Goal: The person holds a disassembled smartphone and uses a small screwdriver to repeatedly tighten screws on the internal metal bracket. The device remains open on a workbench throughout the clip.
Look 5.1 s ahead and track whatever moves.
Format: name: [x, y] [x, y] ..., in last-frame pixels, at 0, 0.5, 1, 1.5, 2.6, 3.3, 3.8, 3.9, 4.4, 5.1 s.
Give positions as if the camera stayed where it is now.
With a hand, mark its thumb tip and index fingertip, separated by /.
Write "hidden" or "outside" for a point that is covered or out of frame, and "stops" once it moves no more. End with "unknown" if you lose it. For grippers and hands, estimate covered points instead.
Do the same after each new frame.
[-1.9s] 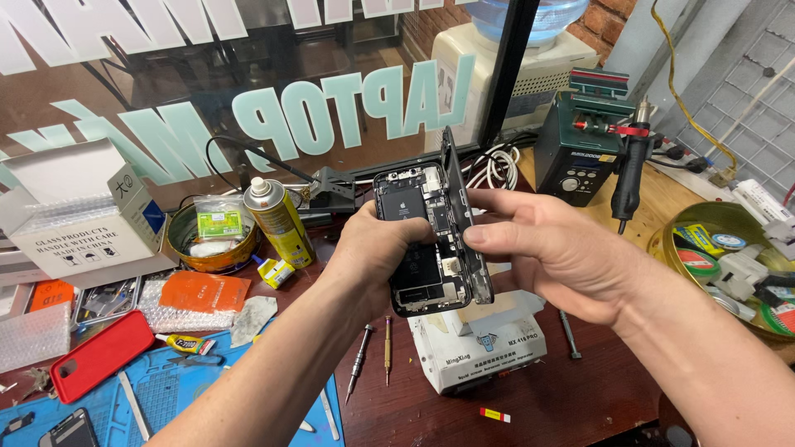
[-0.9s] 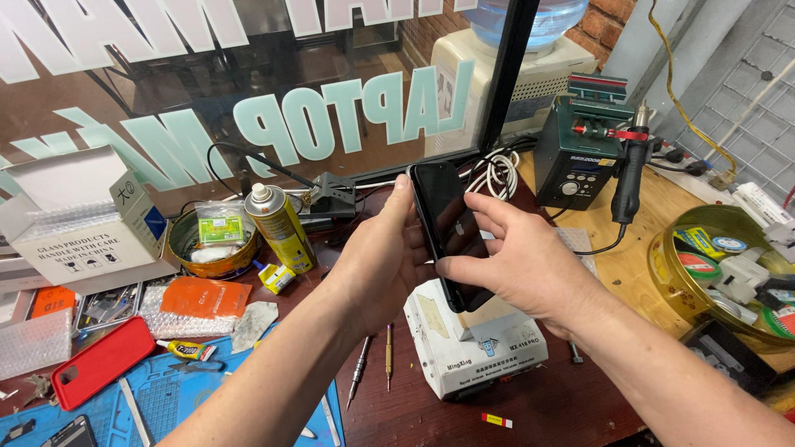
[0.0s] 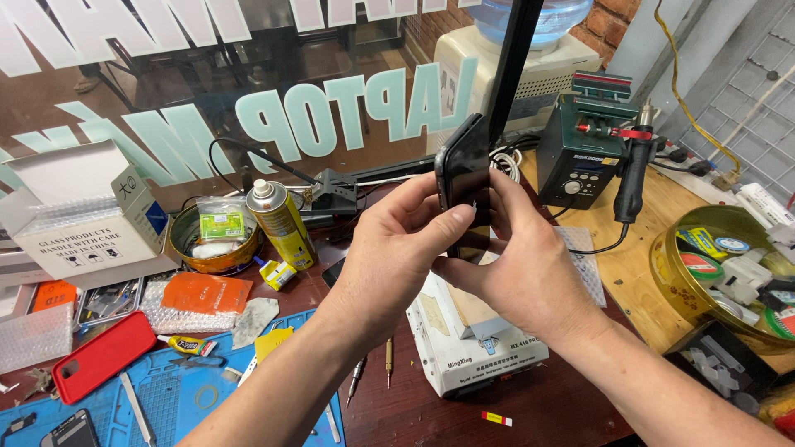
opened black iPhone: [465, 186] [466, 206] [468, 209] [469, 218] [537, 215] [542, 218] [542, 221] [541, 220] [485, 224] [463, 245]
left hand: [467, 212]/[479, 182] [420, 162]/[468, 177] [430, 179]/[466, 174] [444, 168]/[474, 173] [498, 203]/[464, 149] [496, 213]/[473, 160] [472, 187]/[475, 172] [472, 186]/[475, 173] [435, 180]/[465, 178] [403, 222]/[427, 209]
right hand: [432, 261]/[473, 168] [448, 274]/[485, 178] [451, 277]/[480, 186] [454, 278]/[456, 207] [603, 206]/[499, 210] [602, 210]/[500, 211] [604, 211]/[487, 213] [601, 211]/[487, 214] [485, 282]/[504, 200] [490, 308]/[507, 212]

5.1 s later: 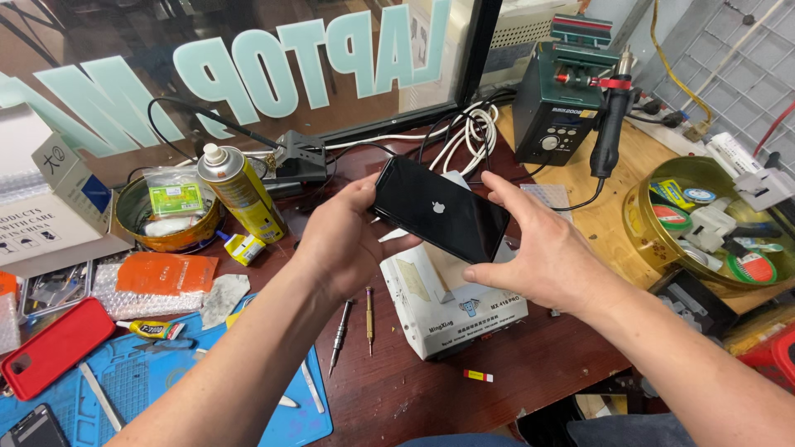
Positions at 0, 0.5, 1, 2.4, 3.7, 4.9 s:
opened black iPhone: [441, 210] [453, 244] [458, 240] [462, 238] [459, 235] [455, 227]
left hand: [375, 186]/[401, 172] [397, 253]/[404, 250] [403, 251]/[407, 242] [391, 238]/[389, 226] [436, 238]/[426, 203] [426, 187]/[424, 194]
right hand: [471, 276]/[488, 172] [495, 279]/[475, 201] [499, 268]/[468, 203] [498, 259]/[461, 202] [489, 229]/[465, 195] [492, 197]/[490, 191]

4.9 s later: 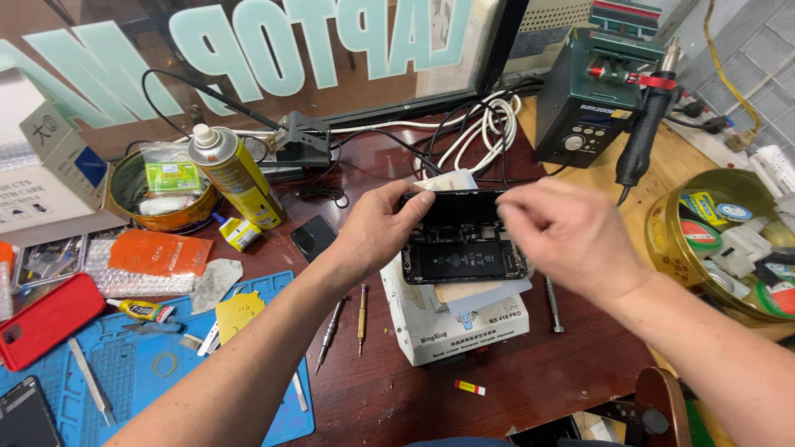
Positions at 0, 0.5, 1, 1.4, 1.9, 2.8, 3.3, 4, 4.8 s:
left hand: [432, 194]/[431, 199] [422, 179]/[432, 198] [424, 178]/[437, 196] [424, 180]/[436, 201] [428, 184]/[434, 207] [428, 202]/[436, 216] stops
right hand: [509, 212]/[507, 205] [478, 254]/[470, 237] [477, 253]/[468, 238] [477, 255]/[466, 233] [477, 256]/[469, 231] [515, 172]/[525, 173] [443, 197]/[430, 182] [441, 194]/[437, 182] [434, 192]/[433, 182]

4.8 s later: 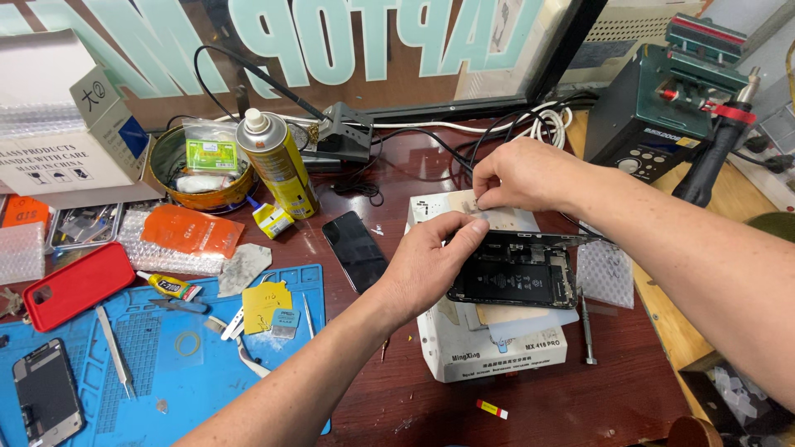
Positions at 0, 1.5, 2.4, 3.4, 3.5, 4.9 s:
small silver metal bracket: hidden [479, 212] [482, 208] [483, 212] [485, 211] [613, 134]
right hand: [487, 208]/[486, 197] [489, 205]/[486, 198] [508, 198]/[493, 192] [498, 214]/[499, 201] [500, 213]/[501, 202] [644, 141]/[629, 127]

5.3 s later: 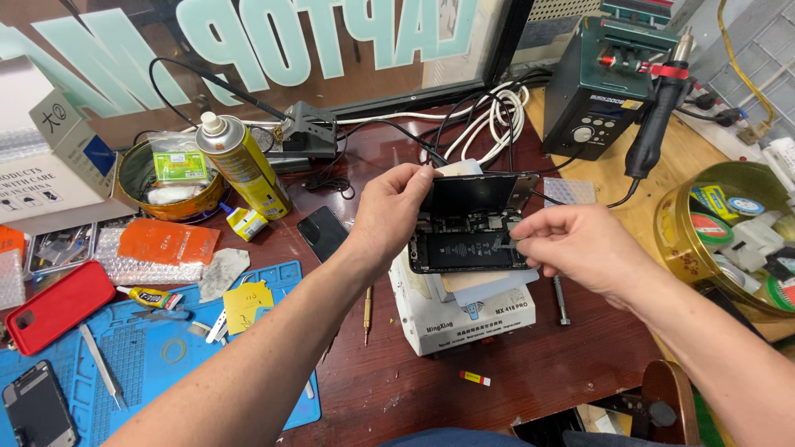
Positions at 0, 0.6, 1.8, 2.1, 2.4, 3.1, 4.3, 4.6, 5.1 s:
opened black iPhone: [472, 227] [473, 225] [470, 219] [471, 223] [468, 228] [490, 241] [478, 240] stops
small silver metal bracket: [508, 236] [483, 231] [448, 223] [454, 225] [474, 236] stops
gold screwdriver with purple cap: [368, 310] [368, 310] [368, 310] [368, 310] [368, 310] [385, 313] [496, 255] [490, 253] [493, 232]
left hand: [429, 170]/[443, 183] [439, 195]/[438, 175] [431, 198]/[436, 166] [431, 160]/[441, 184] [426, 167]/[437, 187] [455, 193]/[463, 207] [447, 187]/[458, 204] [447, 182]/[460, 199] [445, 192]/[454, 197]
right hand: [523, 245]/[515, 239] [495, 242]/[494, 225] [469, 228]/[470, 225] [470, 227]/[473, 223] [465, 271]/[464, 269] [382, 317]/[391, 310] [484, 260]/[482, 238] [483, 258]/[482, 237] [479, 239]/[486, 234]

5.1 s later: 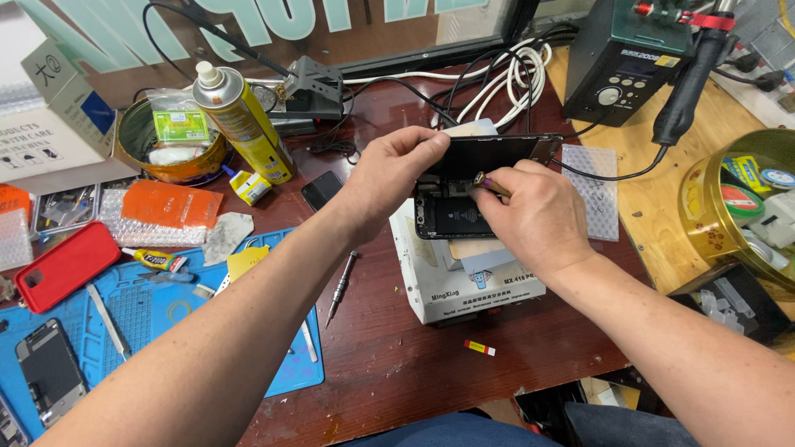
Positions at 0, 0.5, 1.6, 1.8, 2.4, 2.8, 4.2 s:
opened black iPhone: [476, 189] [488, 186] [489, 180] [491, 181] [490, 182] [490, 181] [489, 188]
gold screwdriver with purple cap: [493, 186] [564, 160] [539, 169] [538, 169] [541, 169] [540, 169] [622, 42]
left hand: [441, 141]/[452, 149] [451, 187]/[443, 104] [448, 186]/[443, 94] [447, 186]/[443, 93] [448, 189]/[442, 96] [447, 189]/[443, 95] [452, 141]/[447, 124]
right hand: [478, 193]/[486, 188] [581, 135]/[551, 162] [515, 166]/[524, 163] [514, 167]/[522, 165] [516, 168]/[524, 165] [515, 169]/[523, 166] [601, 46]/[628, 20]

